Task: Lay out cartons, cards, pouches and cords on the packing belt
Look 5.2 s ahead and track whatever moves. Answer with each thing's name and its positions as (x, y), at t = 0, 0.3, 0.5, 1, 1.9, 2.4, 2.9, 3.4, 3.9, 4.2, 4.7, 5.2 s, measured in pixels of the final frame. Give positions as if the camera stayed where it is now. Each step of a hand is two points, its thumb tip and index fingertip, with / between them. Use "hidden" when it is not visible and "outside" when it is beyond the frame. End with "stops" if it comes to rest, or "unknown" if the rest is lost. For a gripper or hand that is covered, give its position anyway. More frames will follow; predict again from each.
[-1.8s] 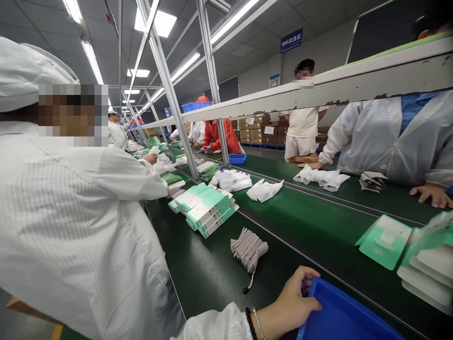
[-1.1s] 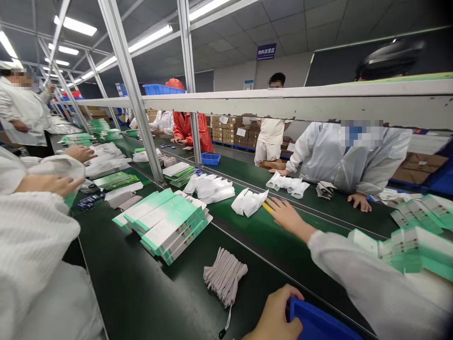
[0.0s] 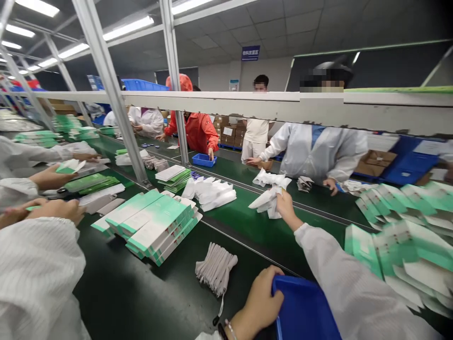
blue plastic tray: (304, 310) outside outside outside outside outside outside outside outside outside outside outside
bunch of white pouches: (269, 200) (369, 275) outside outside outside outside outside outside hidden hidden hidden outside
small bunch of white pouches: (223, 195) (223, 195) (223, 195) (223, 195) (223, 195) (223, 195) (223, 195) (223, 195) (223, 195) (294, 228) (346, 249) hidden
left hand: (275, 297)/(284, 281) (277, 293)/(287, 282) (278, 292)/(288, 283) (282, 289)/(289, 279) (283, 287)/(288, 277) (283, 290)/(288, 278) (281, 293)/(289, 282) stops
right hand: (271, 191)/(269, 189) (365, 226)/(351, 226) (422, 279)/(403, 278) unknown

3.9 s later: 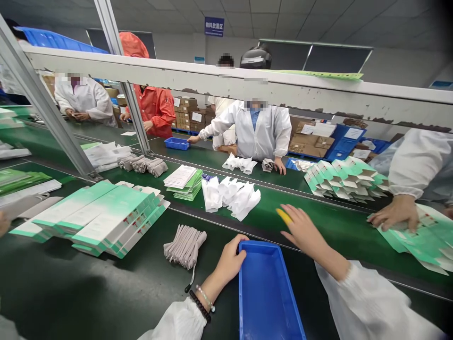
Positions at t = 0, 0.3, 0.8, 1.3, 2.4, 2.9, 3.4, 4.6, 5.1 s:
blue plastic tray: (268, 293) (267, 286) (266, 287) (265, 289) (267, 293) (264, 300) (265, 297) (263, 268) (262, 266)
small bunch of white pouches: (247, 201) (250, 198) (282, 205) hidden (380, 327) stops
few white pouches: (232, 195) (232, 195) (232, 195) (232, 195) (276, 199) (341, 220) hidden (448, 316) (448, 316)
small stack of white pouches: (212, 195) (212, 195) (212, 195) (212, 195) (212, 195) (212, 195) (212, 195) hidden (348, 222)
left hand: (243, 254)/(250, 246) (242, 254)/(249, 246) (242, 253)/(250, 245) (242, 253)/(250, 245) (244, 252)/(250, 244) (246, 249)/(250, 241) stops
right hand: (285, 229)/(279, 213) (245, 216)/(236, 205) (299, 194)/(289, 192) unknown

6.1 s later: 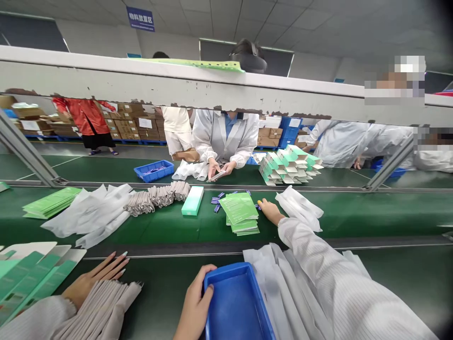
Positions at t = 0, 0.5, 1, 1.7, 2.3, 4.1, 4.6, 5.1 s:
blue plastic tray: (237, 304) (286, 305) (221, 328) stops
stack of green cards: (241, 212) (241, 212) (241, 212) (241, 212) (241, 212) (286, 210) (289, 213) (289, 202)
handful of purple batteries: (258, 207) (275, 209) (275, 208) (305, 217) (279, 311) (234, 300) stops
handful of purple batteries: (217, 201) (217, 201) (238, 196) (242, 203) hidden (231, 323) stops
left hand: (214, 280)/(218, 271) (254, 278)/(260, 265) (236, 214)/(237, 201) (251, 208)/(247, 205) (257, 222)/(254, 219) (278, 204)/(278, 206) unknown
right hand: (261, 211)/(261, 204) (276, 215)/(278, 209) (279, 218)/(279, 213) (302, 210)/(299, 212) (294, 320)/(271, 291) (287, 204)/(290, 203) (295, 206)/(294, 209) (299, 200)/(301, 196)

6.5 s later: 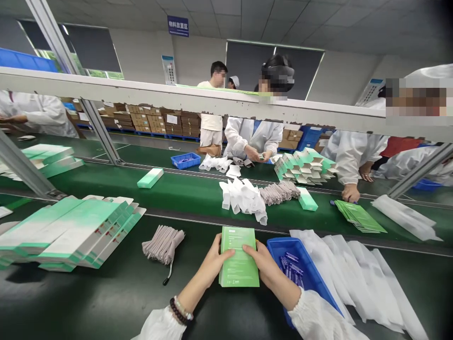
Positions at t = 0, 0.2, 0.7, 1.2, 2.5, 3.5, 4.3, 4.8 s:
stack of green cards: (239, 256) (243, 253) (241, 255) (236, 250) (232, 247) (226, 253) (219, 261) (212, 253)
left hand: (236, 247)/(230, 237) (232, 244)/(232, 231) (232, 252)/(232, 232) (220, 249)/(223, 236) (223, 264)/(220, 242) (227, 244)/(221, 237) (215, 247)/(204, 231) (213, 240)/(203, 226)
right hand: (242, 245)/(241, 240) (247, 240)/(245, 240) (249, 242)/(242, 245) (248, 239)/(248, 238) (243, 241)/(251, 226) (236, 260)/(245, 239) unknown

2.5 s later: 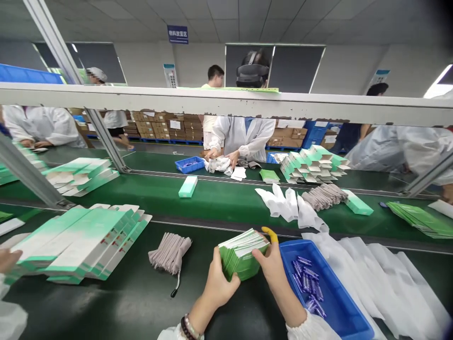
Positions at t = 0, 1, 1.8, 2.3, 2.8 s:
stack of green cards: (242, 255) (236, 261) (229, 270) (221, 261) (221, 259)
left hand: (234, 274)/(229, 250) (237, 252)/(229, 244) (224, 255)/(212, 238) (221, 247)/(210, 232) (220, 240)/(210, 228)
right hand: (254, 248)/(261, 231) (247, 269)/(255, 246) unknown

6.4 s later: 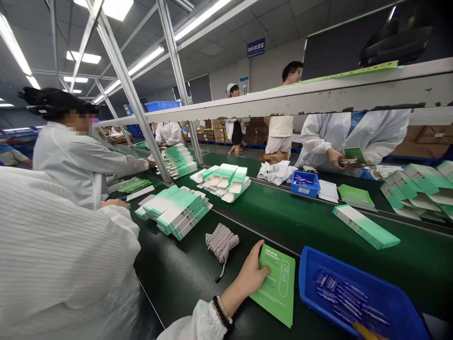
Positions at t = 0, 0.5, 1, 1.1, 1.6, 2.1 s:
blue plastic tray: outside (367, 307) (380, 313) (381, 310) (370, 321) outside
bundle of grey cords: (222, 243) (222, 243) (236, 252) (276, 307) outside outside
stack of green cards: (275, 282) (289, 288) stops
left hand: (268, 268)/(264, 240) (272, 263)/(264, 236) (241, 257)/(235, 232) (274, 317)/(275, 269) outside outside

